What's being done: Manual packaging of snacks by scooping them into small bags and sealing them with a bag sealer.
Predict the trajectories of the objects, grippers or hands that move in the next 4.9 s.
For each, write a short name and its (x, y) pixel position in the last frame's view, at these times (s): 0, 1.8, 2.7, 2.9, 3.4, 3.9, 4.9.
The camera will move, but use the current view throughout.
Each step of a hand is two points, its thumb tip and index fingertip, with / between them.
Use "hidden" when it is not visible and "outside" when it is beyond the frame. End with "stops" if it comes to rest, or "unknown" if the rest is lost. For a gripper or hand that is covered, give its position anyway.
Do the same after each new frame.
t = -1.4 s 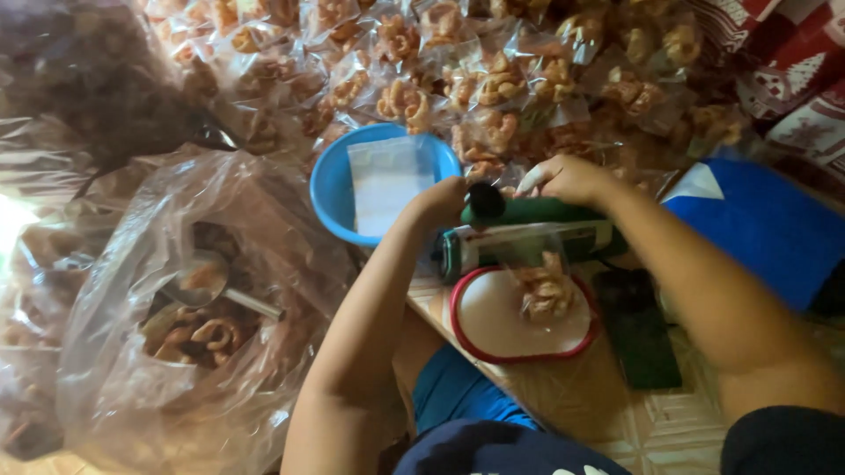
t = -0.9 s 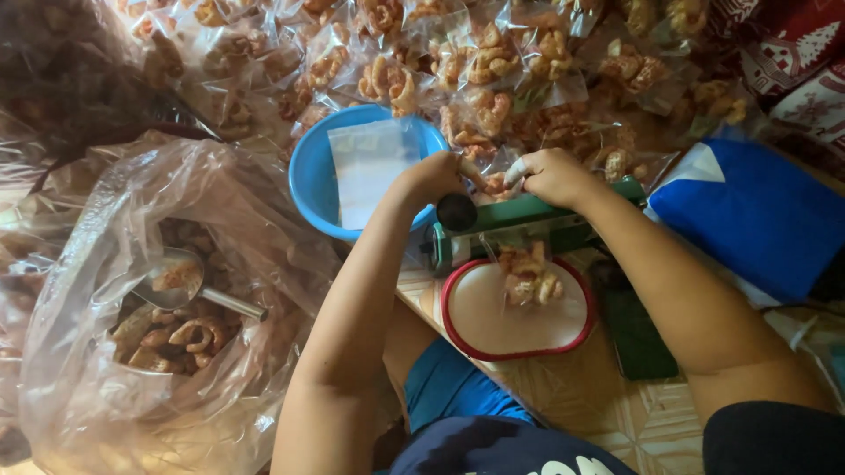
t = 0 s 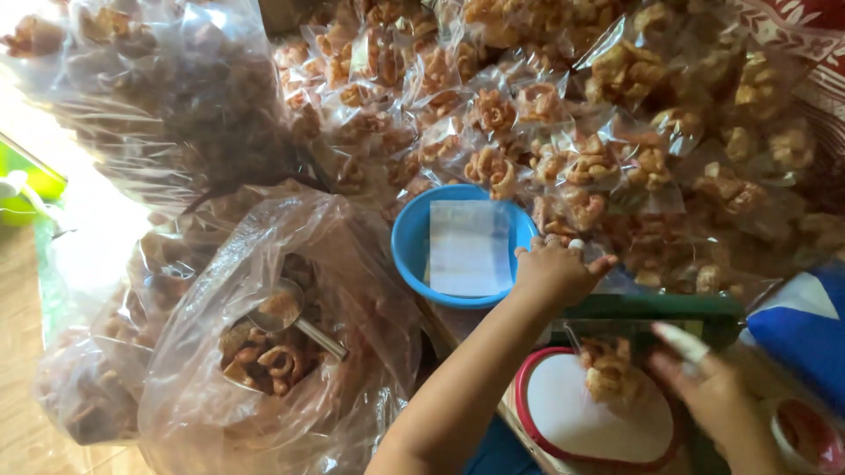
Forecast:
small clear snack bag: hidden (463, 246) (454, 250) (399, 245) (207, 374) (304, 337) (161, 441)
green bag sealer: (640, 323) outside stops
metal scoop: (283, 310) (283, 310) (283, 310) (283, 310) (283, 310) (283, 310) (335, 278)
left hand: (613, 260)/(571, 258) (508, 290)/(485, 287) (467, 267)/(439, 219) (419, 263)/(382, 229) (220, 337)/(174, 338) (301, 348)/(288, 329) (136, 454)/(111, 424)
right hand: (660, 364)/(660, 331) outside (669, 285)/(687, 235) (485, 341)/(482, 307) (277, 328)/(273, 305) (291, 323)/(273, 294) (364, 266)/(364, 269)

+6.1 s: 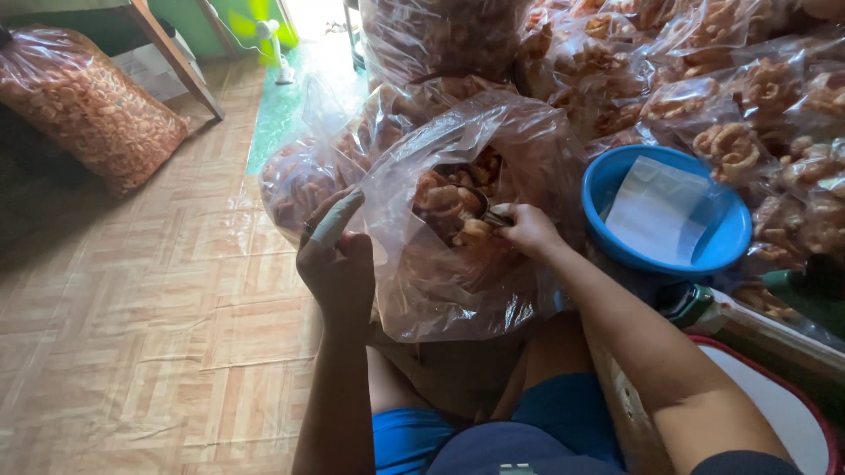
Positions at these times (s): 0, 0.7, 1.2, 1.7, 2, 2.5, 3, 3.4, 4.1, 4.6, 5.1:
small clear snack bag: (383, 231) (412, 208) (414, 209) (455, 205) (465, 212) (448, 206) (423, 206) (463, 184) (436, 196) (384, 225) (392, 223)
metal scoop: (475, 218) (488, 212) (497, 199) (509, 185) (510, 189) (506, 166) (456, 226) (444, 237) stops
left hand: (357, 238)/(360, 195) (402, 215)/(404, 192) (396, 219)/(400, 183) (455, 210)/(459, 180) (473, 208)/(476, 181) (434, 194)/(444, 169) (407, 213)/(413, 172) (450, 195)/(446, 148) (415, 235)/(426, 216) (362, 265)/(375, 251) (369, 263)/(381, 253)
right hand: (493, 239)/(491, 218) (528, 240)/(522, 219) (536, 236)/(532, 212) (565, 203)/(587, 192) (572, 189)/(586, 186) (582, 156)/(572, 157) (462, 231)/(459, 218) (452, 211)/(459, 156) (474, 185)/(503, 97) (455, 199)/(464, 206) (491, 215)/(490, 185)

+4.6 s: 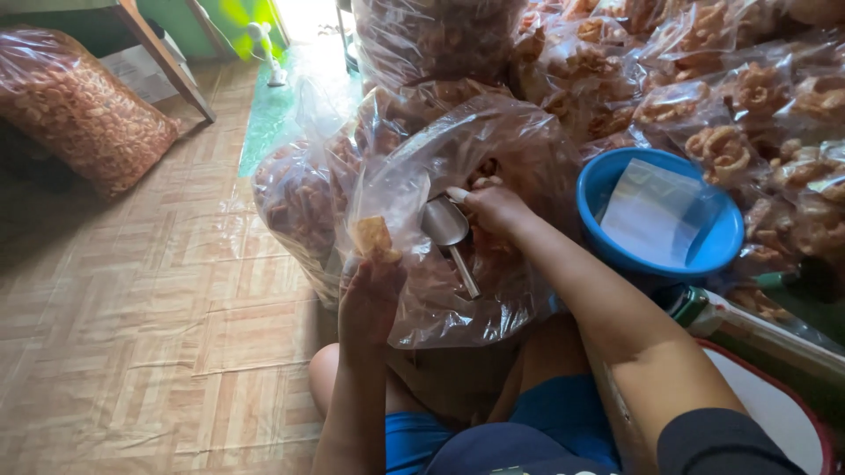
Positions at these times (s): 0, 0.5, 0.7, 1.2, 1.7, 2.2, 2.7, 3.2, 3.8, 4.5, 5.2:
small clear snack bag: (380, 224) (388, 222) (387, 226) (378, 237) (395, 230) (424, 242) (418, 234) (458, 242) (456, 235) (448, 238) (456, 246)
curved pork rind piece: hidden hidden hidden hidden hidden hidden (487, 174) (474, 212) (465, 212) (448, 232) (469, 237)
left hand: (359, 264)/(372, 250) (366, 262)/(378, 252) (365, 264)/(375, 252) (356, 275)/(362, 264) (371, 267)/(371, 249) (381, 274)/(379, 249) (372, 264)/(367, 238) (415, 265)/(412, 237) (417, 259)/(414, 233) (426, 267)/(416, 237) (416, 253)/(424, 251)
right hand: (452, 198)/(461, 205) (489, 213)/(487, 183) (500, 190)/(494, 166) (460, 194)/(459, 210) (464, 229)/(465, 214) (469, 228)/(469, 216) (513, 203)/(508, 159) (506, 223)/(487, 153) (491, 227)/(475, 150) (492, 242)/(472, 178) (511, 238)/(480, 187)

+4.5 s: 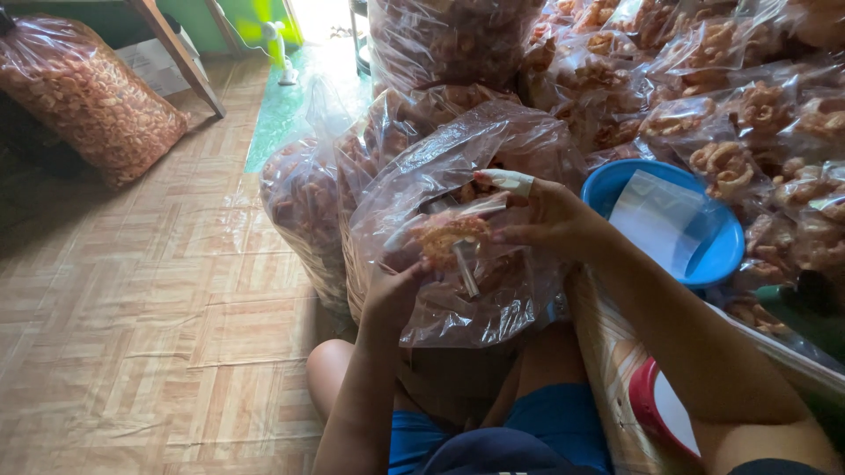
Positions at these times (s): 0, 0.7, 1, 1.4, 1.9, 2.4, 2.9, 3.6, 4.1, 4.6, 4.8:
small clear snack bag: (456, 235) (463, 244) (464, 242) (474, 252) (473, 248) (473, 239) (468, 241) (468, 233) (464, 230) (466, 246) (451, 235)
curved pork rind piece: (457, 228) (478, 234) (481, 213) (492, 244) (489, 243) hidden hidden hidden hidden hidden hidden
left hand: (432, 263)/(423, 234) (422, 250)/(430, 249) (421, 247)/(436, 255) (430, 253)/(435, 256) (444, 263)/(447, 224) (444, 262)/(428, 213) (452, 268)/(431, 218) (437, 268)/(425, 218) (438, 256)/(429, 217) (432, 264)/(424, 220) (412, 234)/(415, 215)
right hand: (499, 240)/(483, 177) (518, 236)/(491, 186) (531, 216)/(507, 149) (530, 237)/(494, 184) (511, 249)/(487, 213) (510, 233)/(506, 212) (508, 253)/(506, 231) (505, 238)/(506, 218) (505, 240)/(517, 215) (490, 251)/(490, 210) (492, 231)/(480, 174)

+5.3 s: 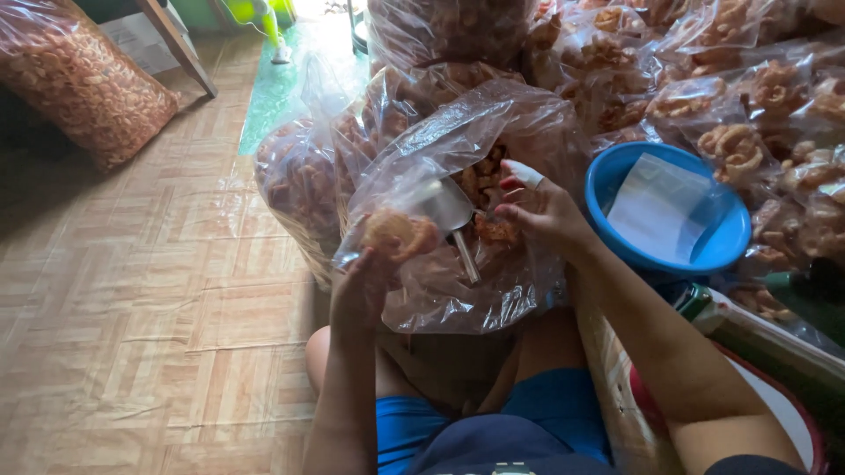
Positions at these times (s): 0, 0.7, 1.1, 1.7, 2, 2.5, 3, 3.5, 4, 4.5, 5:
small clear snack bag: (399, 235) (435, 261) (392, 264) (402, 272) (424, 265) (446, 265) (457, 264) (476, 266) (480, 263) (489, 251) (494, 248)
long knobbly pork rind piece: hidden hidden hidden hidden (496, 183) (512, 195) (483, 245) (502, 248) (505, 250) (500, 241) (502, 238)
left hand: (369, 243)/(374, 216) (436, 279)/(421, 225) (388, 283)/(368, 240) (399, 294)/(375, 241) (432, 297)/(397, 236) (458, 298)/(422, 229) (466, 294)/(436, 221) (479, 293)/(468, 219) (484, 288)/(468, 215) (507, 278)/(488, 216) (513, 274)/(494, 216)
right hand: (500, 216)/(503, 166) (481, 201)/(482, 142) (474, 187)/(469, 179) (471, 191)/(468, 177) (508, 185)/(509, 136) (530, 179)/(528, 141) (489, 244)/(482, 203) (519, 247)/(507, 221) (518, 254)/(502, 209) (505, 248)/(499, 212) (505, 247)/(500, 210)

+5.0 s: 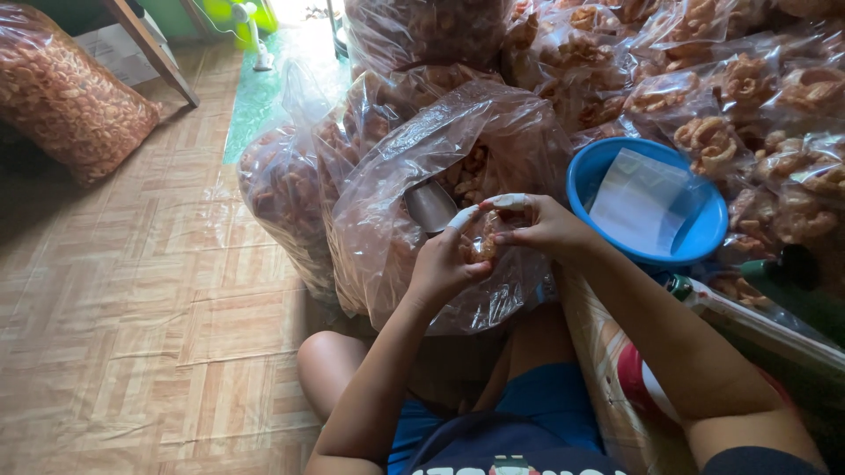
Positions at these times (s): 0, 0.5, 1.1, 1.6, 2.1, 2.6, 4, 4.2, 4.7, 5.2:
small clear snack bag: (479, 245) (477, 238) (478, 247) (534, 247) (792, 326) (784, 330) (759, 346) (747, 348) (769, 357) (745, 332)
long knobbly pork rind piece: (487, 235) (501, 215) hidden hidden hidden hidden hidden hidden hidden hidden
left hand: (498, 270)/(479, 213) (500, 264)/(465, 188) (496, 267)/(458, 185) (538, 254)/(509, 181) (798, 381)/(774, 246) (764, 332)/(756, 263) (743, 316)/(750, 246) (757, 339)/(775, 275) (763, 338)/(777, 275) (683, 275)/(675, 231)
right hand: (490, 244)/(484, 207) (498, 228)/(498, 184) (488, 238)/(495, 215) (612, 223)/(628, 159) (787, 375)/outside (815, 367)/outside (802, 361)/(844, 334) (755, 344)/(807, 325) (809, 358)/outside (792, 300)/(820, 279)

